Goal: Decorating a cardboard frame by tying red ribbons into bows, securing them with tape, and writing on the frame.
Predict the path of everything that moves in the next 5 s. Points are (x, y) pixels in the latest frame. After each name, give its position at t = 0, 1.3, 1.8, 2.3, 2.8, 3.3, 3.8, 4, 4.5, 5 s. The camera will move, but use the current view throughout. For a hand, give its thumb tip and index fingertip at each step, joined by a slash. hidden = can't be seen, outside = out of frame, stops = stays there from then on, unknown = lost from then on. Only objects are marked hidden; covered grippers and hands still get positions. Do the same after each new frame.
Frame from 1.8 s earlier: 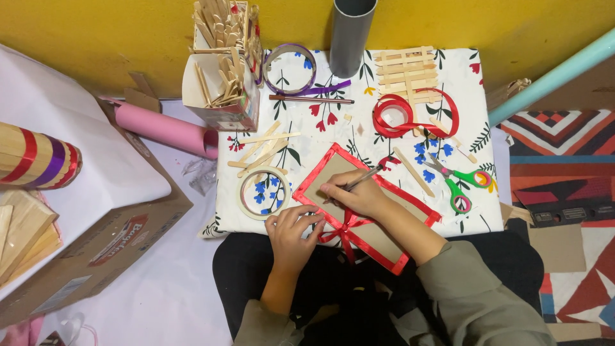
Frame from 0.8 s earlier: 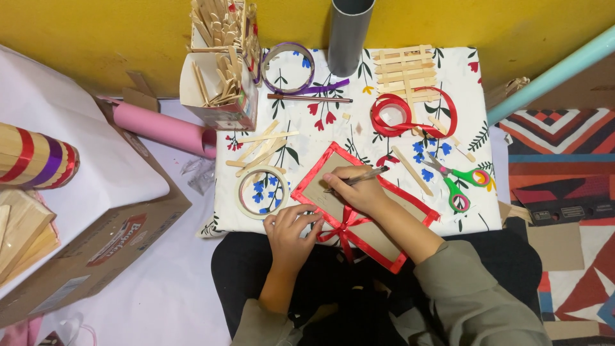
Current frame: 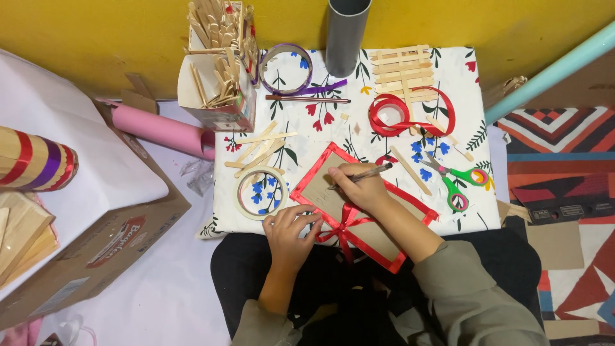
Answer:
clear pen with black grip: (361, 176) (375, 164) (424, 205) (414, 208) (420, 208) (421, 208) (430, 197) (430, 198) (424, 204) (422, 204)
left hand: (322, 219)/(321, 217) (322, 218)/(322, 217) (322, 215)/(322, 213) (323, 213)/(321, 213) (322, 214)/(321, 213) (322, 214)/(320, 213) (369, 229)/(367, 218) (370, 216)/(368, 212) (364, 206)/(361, 207) (364, 207)/(360, 208)
right hand: (330, 169)/(335, 188) (348, 148)/(344, 172) (390, 199)/(391, 219) (379, 208)/(387, 227) (381, 206)/(386, 221) (383, 202)/(389, 218) (408, 184)/(401, 210) (402, 186)/(398, 213) (388, 195)/(391, 211) (388, 193)/(391, 211)

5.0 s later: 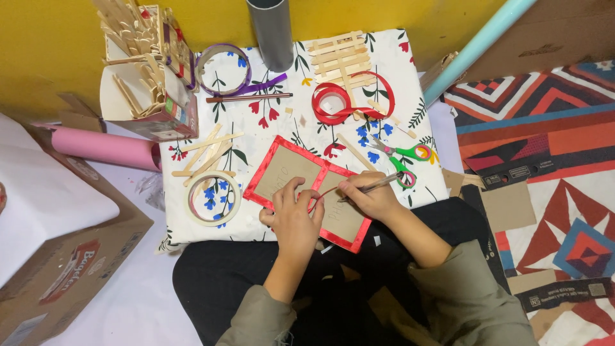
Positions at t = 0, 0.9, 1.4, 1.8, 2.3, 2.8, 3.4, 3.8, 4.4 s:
clear pen with black grip: (370, 186) (438, 158) (482, 219) (465, 190) (371, 156) (368, 140) (371, 140) (363, 141) (363, 141)
purple ribbon roll: (223, 70) (223, 70) (223, 70) (223, 70) (223, 70) (222, 59) (238, 56) (301, 183) (267, 283)
left hand: (319, 198)/(316, 200) (323, 232)/(305, 210) (330, 240)/(339, 238) (302, 253)/(311, 249) (281, 270)/(283, 270) (250, 85)/(244, 69) (241, 74)/(238, 71) (310, 220)/(308, 210) (288, 300)/(278, 288)
right hand: (338, 181)/(344, 198) (429, 138)/(414, 142) (452, 189)/(453, 175) (435, 197)/(425, 201) (373, 171)/(389, 183) (379, 152)/(391, 148) (375, 151)/(391, 147) (364, 209)/(360, 155) (372, 248)/(370, 248)

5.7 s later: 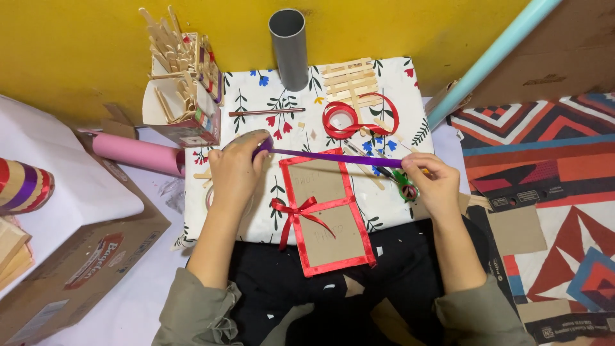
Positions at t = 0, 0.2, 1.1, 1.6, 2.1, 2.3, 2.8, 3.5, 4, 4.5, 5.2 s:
purple ribbon roll: (246, 150) (234, 157) (248, 173) (225, 200) (206, 174) (213, 114) (225, 74) (241, 103) (245, 109) stops
left hand: (265, 153)/(266, 140) (249, 145)/(253, 141) (264, 150)/(256, 148) (233, 204)/(238, 184) (212, 179)/(209, 155) (222, 127)/(209, 105) (250, 99)/(253, 87) (257, 122)/(264, 112) (270, 195)/(273, 186) (290, 253)/(288, 243) (305, 255)/(307, 252)
right hand: (404, 163)/(403, 161) (383, 144)/(383, 139) (336, 152)/(336, 147) (384, 153)/(387, 155) (402, 203)/(402, 195) (402, 209)/(402, 203) (398, 212)/(397, 208) (393, 216)/(392, 212) (362, 242)/(358, 244) (372, 244)/(367, 242) (366, 216)/(368, 202)

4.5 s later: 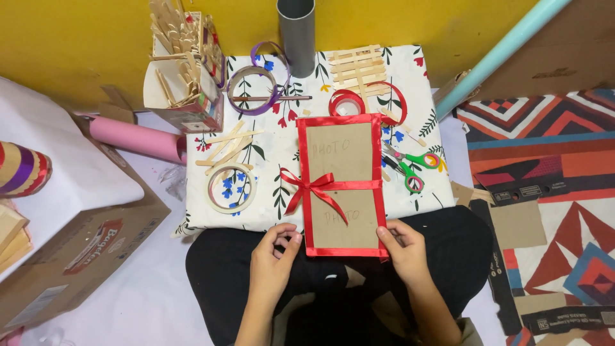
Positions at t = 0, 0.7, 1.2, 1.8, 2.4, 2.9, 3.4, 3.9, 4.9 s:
cardboard frame with red ribbon border and bow: (342, 186) (340, 192) (342, 194) (342, 202) (325, 199) stops
purple ribbon roll: (252, 90) (252, 90) (252, 90) (252, 90) (252, 90) (252, 90) (252, 90) (252, 90) (313, 244)
left hand: (298, 240)/(297, 230) (314, 242)/(315, 239) (319, 244)/(321, 241) (317, 248)/(320, 246) (301, 240)/(304, 242) (258, 247)/(262, 245) (249, 211)/(245, 206) (268, 136)/(267, 124) (328, 284)/(340, 273)
right hand: (381, 232)/(375, 230) (377, 204)/(379, 189) (382, 197)/(379, 188) (378, 197)/(373, 194) (387, 202)/(384, 192) (437, 198)/(435, 193) (454, 196)/(453, 192) (444, 196)/(443, 190) (353, 296)/(353, 261)

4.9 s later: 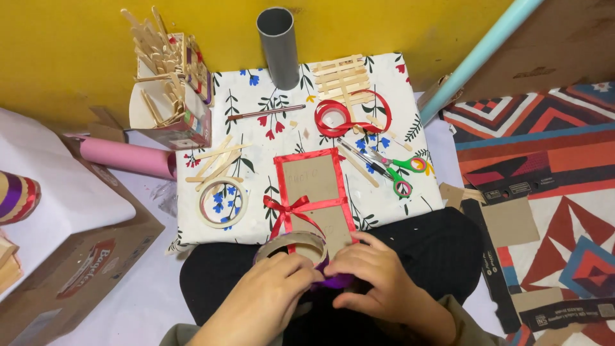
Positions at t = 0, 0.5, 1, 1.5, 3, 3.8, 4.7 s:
purple ribbon roll: (291, 258) (262, 322) (225, 197) (243, 158) (244, 164) (219, 234) (205, 252)
left hand: (305, 297)/(317, 286) (291, 317)/(295, 311) (257, 202)/(259, 201) (266, 174)/(269, 166) (234, 193)/(241, 172) (233, 236)/(237, 236) (202, 252)/(208, 257)
right hand: (330, 308)/(330, 274) (350, 289)/(354, 293) (384, 226)/(380, 229) (372, 191)/(366, 189) (394, 187)/(397, 185) (425, 189)/(422, 188) (416, 196)/(413, 199)

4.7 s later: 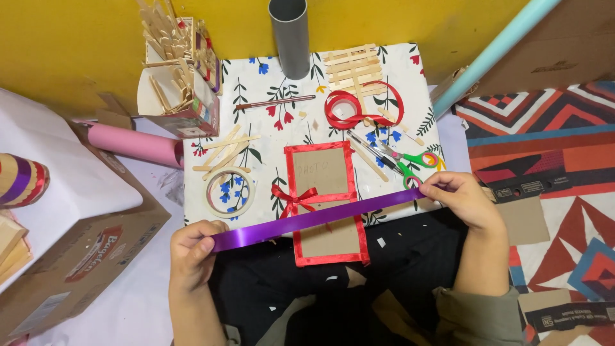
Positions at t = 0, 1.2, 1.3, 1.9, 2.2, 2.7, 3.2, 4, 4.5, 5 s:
purple ribbon roll: (213, 242) (296, 238) (296, 238) (307, 228) (333, 243) (313, 225) (251, 113) (253, 85) stops
red ribbon roll: (343, 110) (343, 110) (343, 110) (343, 110) (343, 110) (343, 110) (343, 110) (343, 110) (335, 104) (329, 231)
left hand: (211, 242)/(217, 247) (259, 239)/(268, 246) (259, 239)/(268, 246) (266, 224)/(275, 244) (287, 235)/(293, 215) (273, 218)/(289, 203) (224, 131)/(231, 121) (236, 123)/(226, 115) (283, 248)/(266, 225) (316, 242)/(315, 236)
right hand: (426, 190)/(422, 192) (326, 246)/(332, 238) (327, 246)/(333, 238) (338, 240)/(345, 219) (353, 236)/(349, 218) (337, 236)/(339, 206) (318, 245)/(314, 211) (363, 134)/(363, 121) (330, 121)/(336, 113) (326, 257)/(331, 246)

